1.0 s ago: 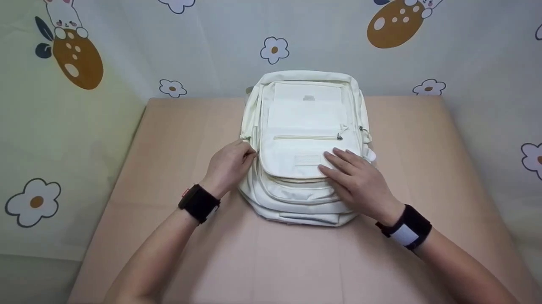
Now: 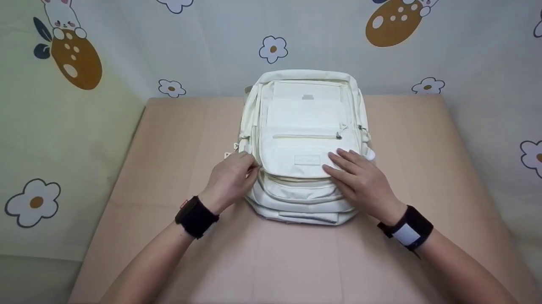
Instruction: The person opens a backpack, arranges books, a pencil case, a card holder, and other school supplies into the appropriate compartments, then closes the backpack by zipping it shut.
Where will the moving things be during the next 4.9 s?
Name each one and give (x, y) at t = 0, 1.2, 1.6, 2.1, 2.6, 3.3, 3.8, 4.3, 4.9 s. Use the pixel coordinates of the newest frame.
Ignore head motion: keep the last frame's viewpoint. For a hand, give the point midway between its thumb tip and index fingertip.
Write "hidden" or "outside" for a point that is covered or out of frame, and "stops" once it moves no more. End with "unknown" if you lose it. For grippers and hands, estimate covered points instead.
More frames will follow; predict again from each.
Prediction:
left hand: (253, 172) (261, 183) (261, 183) (268, 186) (287, 186) (287, 186) (288, 187) (295, 187) (329, 183)
right hand: (326, 175) (337, 172) (348, 171) (348, 172) (348, 172) (348, 172) (353, 159) stops

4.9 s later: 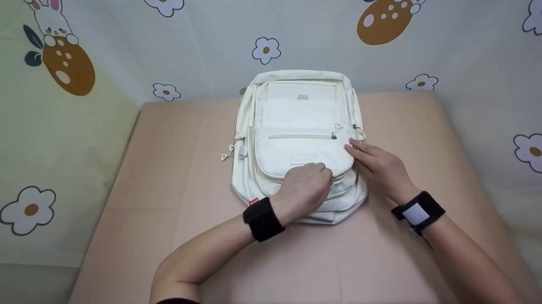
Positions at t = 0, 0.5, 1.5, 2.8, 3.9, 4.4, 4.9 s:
left hand: (325, 182) (307, 181) (286, 181) (288, 179) (322, 177) stops
right hand: (347, 157) (346, 157) (335, 184) (358, 173) (356, 171) (356, 152) (355, 151)

